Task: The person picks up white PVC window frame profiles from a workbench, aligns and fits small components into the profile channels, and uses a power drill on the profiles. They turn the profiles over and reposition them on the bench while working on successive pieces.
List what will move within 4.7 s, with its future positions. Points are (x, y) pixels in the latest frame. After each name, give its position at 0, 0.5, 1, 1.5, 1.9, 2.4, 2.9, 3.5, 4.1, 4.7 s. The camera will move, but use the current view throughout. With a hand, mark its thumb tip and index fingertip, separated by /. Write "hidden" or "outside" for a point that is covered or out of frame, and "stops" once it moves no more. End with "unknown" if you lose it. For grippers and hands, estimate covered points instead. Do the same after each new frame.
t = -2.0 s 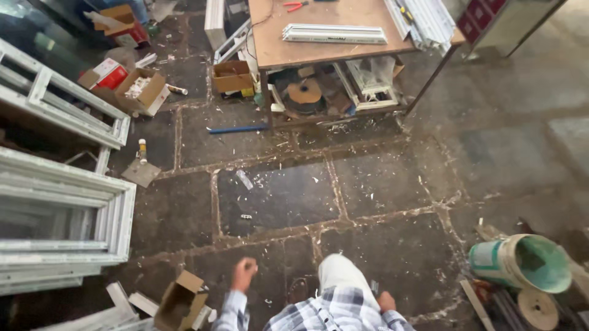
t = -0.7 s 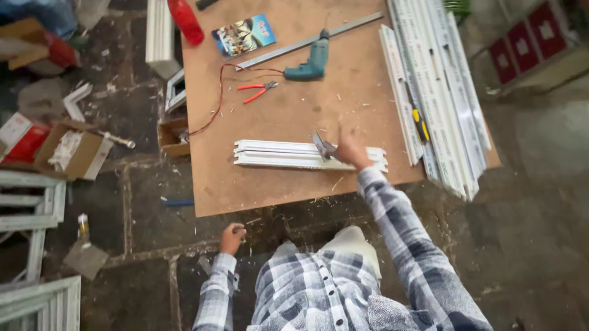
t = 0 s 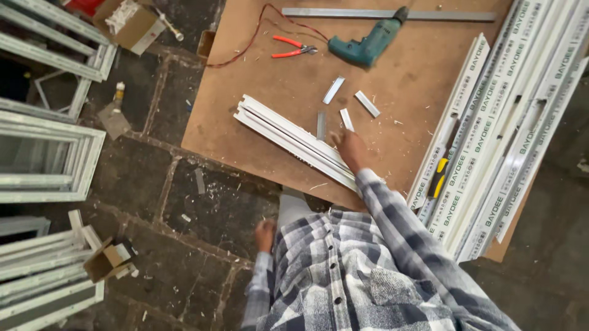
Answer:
white PVC profile with slot: (296, 150) (300, 150) (303, 158) (275, 157) (264, 139) (236, 105) (237, 97) (251, 112) (249, 111) (296, 129)
short grey metal insert: (321, 126) (343, 135) (370, 192) (369, 191) (357, 179) (314, 195) (310, 187) (310, 181) hidden hidden
left hand: (274, 208)/(273, 209) (313, 147)/(315, 155) (315, 148)/(310, 152) (272, 147)/(254, 149) (243, 124)/(253, 117) (233, 96)/(241, 95) (236, 86)/(238, 78) (233, 93)/(246, 92) (255, 103)/(235, 100) (265, 123)/(263, 106)
right hand: (329, 133)/(339, 136) (341, 132)/(340, 134) (365, 192)/(379, 182) (365, 199)/(371, 191) (357, 192)/(365, 172) (320, 209)/(327, 187) (322, 204)/(327, 181) (325, 209)/(340, 171) (318, 186)/(341, 157) (422, 196)/(432, 177)

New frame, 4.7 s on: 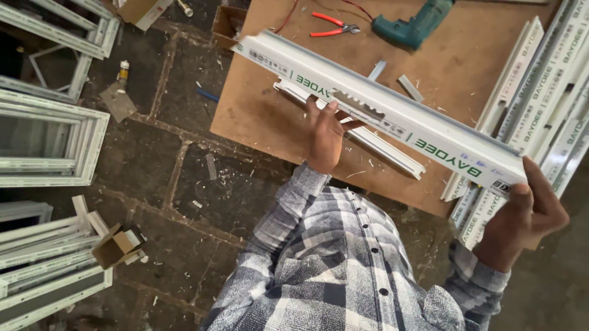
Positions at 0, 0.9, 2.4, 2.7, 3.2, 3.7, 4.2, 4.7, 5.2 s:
white PVC profile with slot: (377, 110) (361, 89) (380, 102) (399, 111) (370, 118) (403, 122) (387, 121) (373, 123) (378, 131)
left hand: (333, 104)/(326, 84) (341, 100)/(352, 84) (350, 113)/(355, 109) (344, 93)/(360, 103) (312, 97)/(332, 101) (355, 108)/(372, 108) (362, 120)/(367, 113) (340, 113)/(343, 108) (346, 121)/(354, 119)
right hand: (521, 188)/(525, 168) (475, 193)/(471, 170) (548, 191)/(531, 169) (576, 202)/(565, 181) (508, 172)/(500, 165) (586, 211)/(566, 192) (550, 205)/(534, 189) (523, 203)/(507, 189) (534, 212)/(519, 195)

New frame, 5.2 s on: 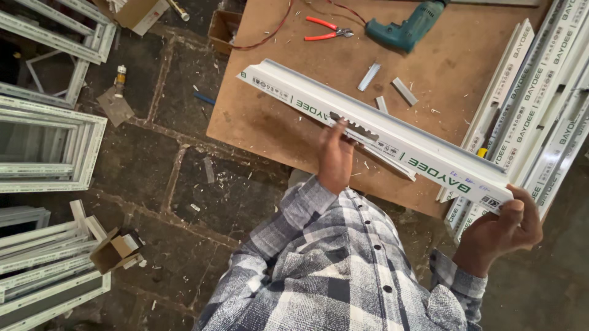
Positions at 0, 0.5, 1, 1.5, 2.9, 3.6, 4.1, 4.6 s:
white PVC profile with slot: (370, 131) (381, 135) (380, 138) (346, 144) (317, 160) (320, 167) stops
left hand: (339, 122)/(346, 120) (356, 127)/(361, 124) (351, 131)/(351, 124) (323, 137)/(330, 137) (307, 155)/(305, 139) (294, 168)/(301, 150) (289, 167)/(299, 151) (287, 166)/(297, 150)
right hand: (521, 208)/(508, 192) (534, 206)/(513, 194) (521, 199)/(505, 189) (460, 177)/(448, 172) (375, 185)/(389, 179) (304, 171)/(307, 163) (296, 164)/(299, 159) (295, 166)/(298, 158)

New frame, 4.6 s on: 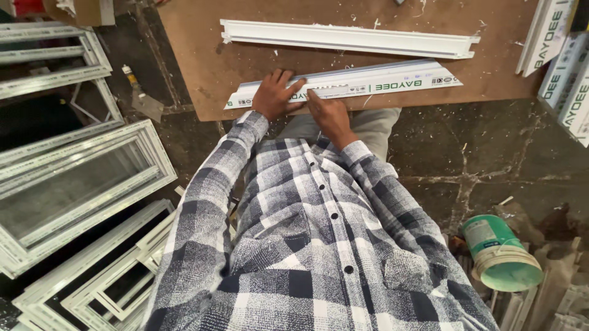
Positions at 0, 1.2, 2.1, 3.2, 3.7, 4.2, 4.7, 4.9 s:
white PVC profile with slot: (342, 86) (349, 68) (346, 45) stops
teal corded power drill: outside outside outside outside (326, 132) (383, 190) (393, 189) (374, 163)
left hand: (302, 104)/(304, 79) (319, 90)/(313, 68) outside outside/(200, 4) (197, 116)/(202, 114) (265, 151)/(271, 148) (299, 115)/(304, 121) (311, 69)/(319, 79)
right hand: (308, 103)/(308, 91) (392, 84)/(391, 53) outside outside (339, 172)/(333, 114) (388, 228)/(391, 176) (407, 224)/(404, 184) (377, 201)/(387, 152)

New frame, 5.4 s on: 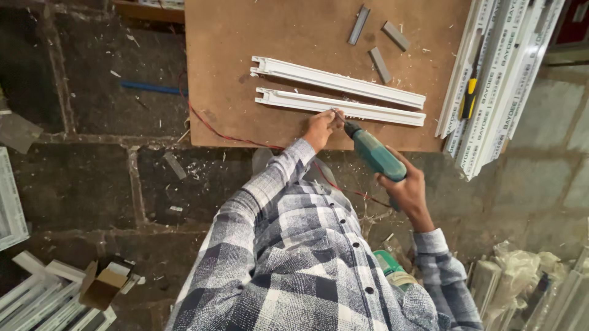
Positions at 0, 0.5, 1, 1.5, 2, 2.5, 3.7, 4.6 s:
white PVC profile with slot: (341, 108) (339, 108) (323, 107) (323, 107) (323, 107) (323, 107) (354, 115) (415, 127)
teal corded power drill: (377, 154) (375, 144) (371, 102) (369, 107) (363, 107) (361, 113) (450, 59) (450, 59)
left hand: (338, 104)/(347, 102) (337, 104)/(344, 106) (384, 76)/(376, 103) (381, 82)/(374, 107) (370, 80)/(360, 105) (363, 78)/(368, 97) (335, 116)/(336, 101) (354, 107)/(350, 105)
right hand: (377, 176)/(386, 148) (377, 166)/(385, 134) (362, 118)/(376, 112) (360, 120)/(377, 114) (355, 122)/(375, 110) (358, 129)/(365, 106) (424, 79)/(405, 75) (444, 149)/(456, 113)

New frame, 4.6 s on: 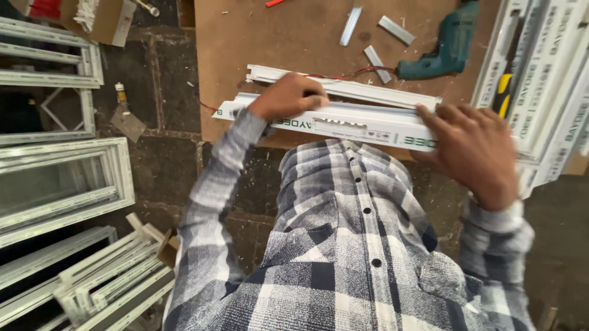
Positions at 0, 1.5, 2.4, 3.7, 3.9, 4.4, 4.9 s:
white PVC profile with slot: (354, 124) (196, 67) (187, 31) (237, 47) (229, 46) (271, 86) (289, 81)
short grey metal insert: (377, 64) (345, 23) (335, 144) hidden hidden hidden hidden
left hand: (317, 104)/(318, 102) (255, 105)/(273, 91) (227, 57)/(246, 9) (260, 64)/(287, 34) (269, 65)/(304, 44) (280, 74)/(309, 61) (308, 87)/(303, 64)
right hand: (408, 152)/(421, 109) (347, 39)/(346, 22) (328, 143)/(327, 125) (335, 138)/(336, 95) (351, 140)/(355, 96) (317, 128)/(331, 86) (482, 113)/(488, 70)

